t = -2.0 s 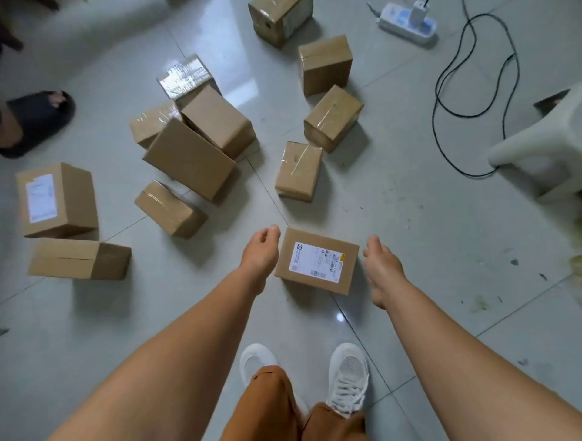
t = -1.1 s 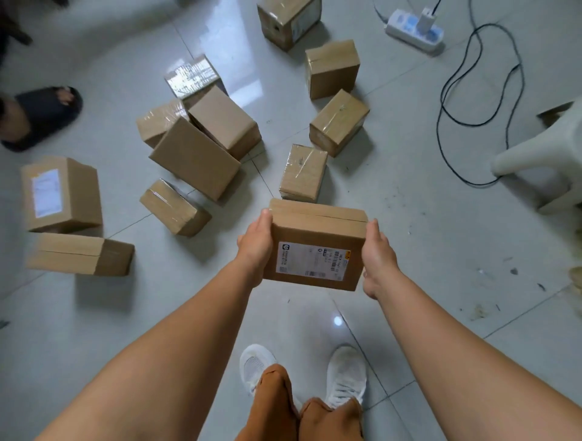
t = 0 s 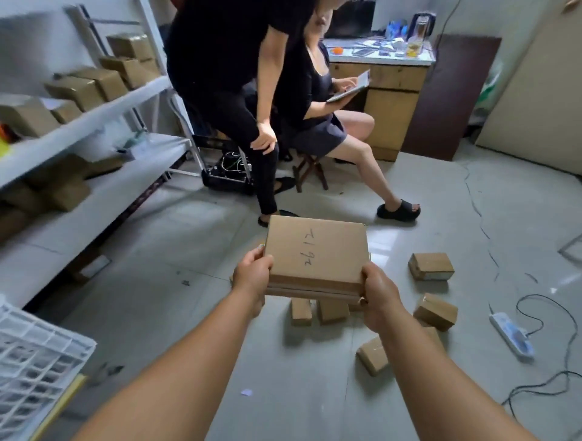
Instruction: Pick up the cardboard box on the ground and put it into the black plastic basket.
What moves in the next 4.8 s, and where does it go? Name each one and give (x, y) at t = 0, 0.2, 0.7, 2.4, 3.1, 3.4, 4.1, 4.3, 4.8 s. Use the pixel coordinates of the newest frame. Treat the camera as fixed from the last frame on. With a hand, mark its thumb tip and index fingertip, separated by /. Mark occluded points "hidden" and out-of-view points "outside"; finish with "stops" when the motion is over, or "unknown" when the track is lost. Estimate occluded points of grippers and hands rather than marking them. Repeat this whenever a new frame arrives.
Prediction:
cardboard box marked 2612: (316, 256) (255, 242) outside outside outside outside outside outside hidden
left hand: (273, 262)/(272, 246) (205, 254)/(200, 241) outside outside outside outside outside outside (151, 285)/(152, 299)
right hand: (360, 267)/(351, 271) (304, 249)/(302, 258) (33, 278)/(31, 285) outside outside outside outside outside (223, 270)/(216, 283)

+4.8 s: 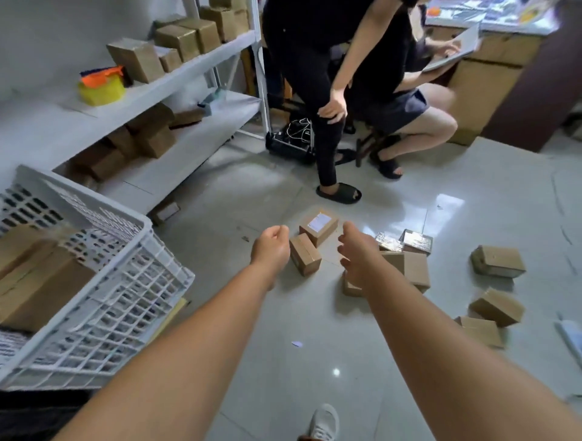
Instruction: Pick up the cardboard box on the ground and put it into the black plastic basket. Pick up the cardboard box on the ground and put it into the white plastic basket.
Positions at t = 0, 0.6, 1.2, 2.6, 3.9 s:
narrow cardboard box with white barcode label: (305, 254) (305, 254) (305, 254) (304, 226) (262, 121)
left hand: (283, 230)/(288, 242) (299, 189)/(303, 194) (297, 188)/(299, 192) (289, 209)/(287, 219) (225, 115)/(234, 123)
right hand: (346, 227)/(335, 238) (357, 199)/(351, 210) (336, 208)/(330, 212) (326, 226)/(320, 229) (294, 113)/(291, 120)

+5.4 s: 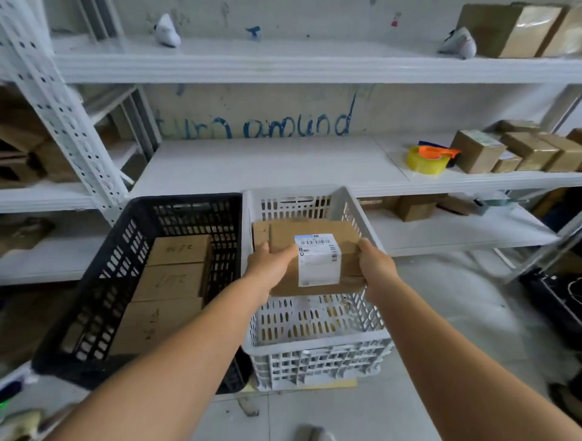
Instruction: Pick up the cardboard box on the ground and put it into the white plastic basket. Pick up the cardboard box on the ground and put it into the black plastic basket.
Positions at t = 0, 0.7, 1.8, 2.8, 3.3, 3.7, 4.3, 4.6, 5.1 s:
narrow cardboard box with white barcode label: (316, 257) (303, 298) (293, 289) (288, 295) stops
left hand: (298, 245)/(286, 242) (290, 292)/(270, 282) (299, 279)/(286, 262) (557, 384)/(530, 358) outside outside outside outside outside
right hand: (363, 242)/(354, 254) (330, 284)/(331, 287) (326, 266)/(325, 272) outside outside outside outside outside outside

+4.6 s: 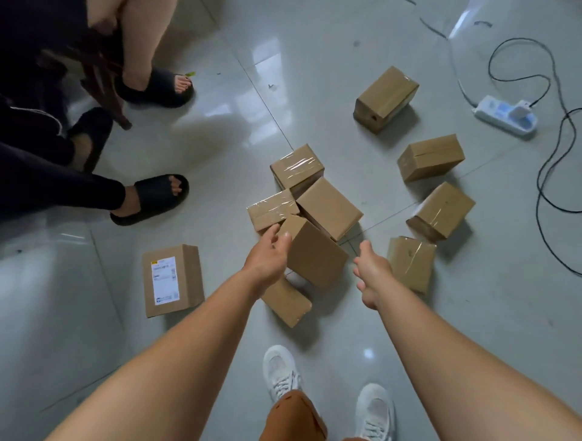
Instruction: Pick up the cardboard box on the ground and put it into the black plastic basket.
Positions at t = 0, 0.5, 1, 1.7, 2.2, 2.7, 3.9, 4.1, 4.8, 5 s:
cardboard box with shipping label and handwriting beside it: (314, 251) (316, 254) (315, 263) (292, 252) hidden hidden hidden hidden hidden hidden
left hand: (288, 228)/(278, 220) (303, 231)/(292, 223) (279, 229)/(277, 233) (36, 225)/(141, 250) unknown
right hand: (364, 244)/(358, 255) (352, 250)/(351, 260) (369, 243)/(349, 253) (436, 127)/(387, 186) unknown

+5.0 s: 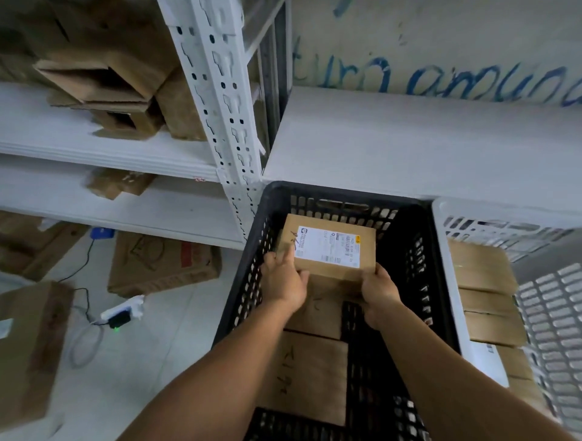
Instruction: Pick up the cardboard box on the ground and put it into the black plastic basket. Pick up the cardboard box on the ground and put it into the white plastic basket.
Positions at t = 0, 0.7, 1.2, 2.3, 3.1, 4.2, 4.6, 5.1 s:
cardboard box with shipping label and handwriting beside it: (327, 253) (315, 241) (310, 243) stops
left hand: (305, 267)/(289, 237) (308, 250)/(296, 227) (438, 278)/(420, 257) unknown
right hand: (365, 270)/(362, 261) (354, 257)/(366, 251) (502, 305)/(479, 298) unknown

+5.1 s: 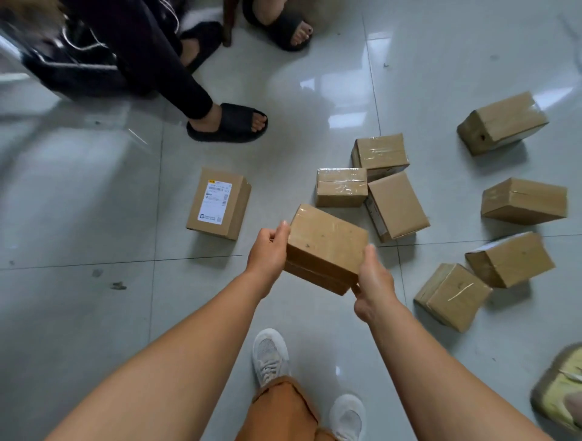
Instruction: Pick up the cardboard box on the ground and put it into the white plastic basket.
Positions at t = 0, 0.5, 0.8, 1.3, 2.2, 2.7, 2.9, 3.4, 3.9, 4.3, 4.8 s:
small taped cardboard box with large label: (325, 249) (332, 197) (204, 178) hidden hidden hidden outside outside outside outside outside
left hand: (284, 220)/(287, 234) (152, 114)/(226, 174) unknown
right hand: (365, 246)/(354, 254) (514, 107)/(453, 161) unknown

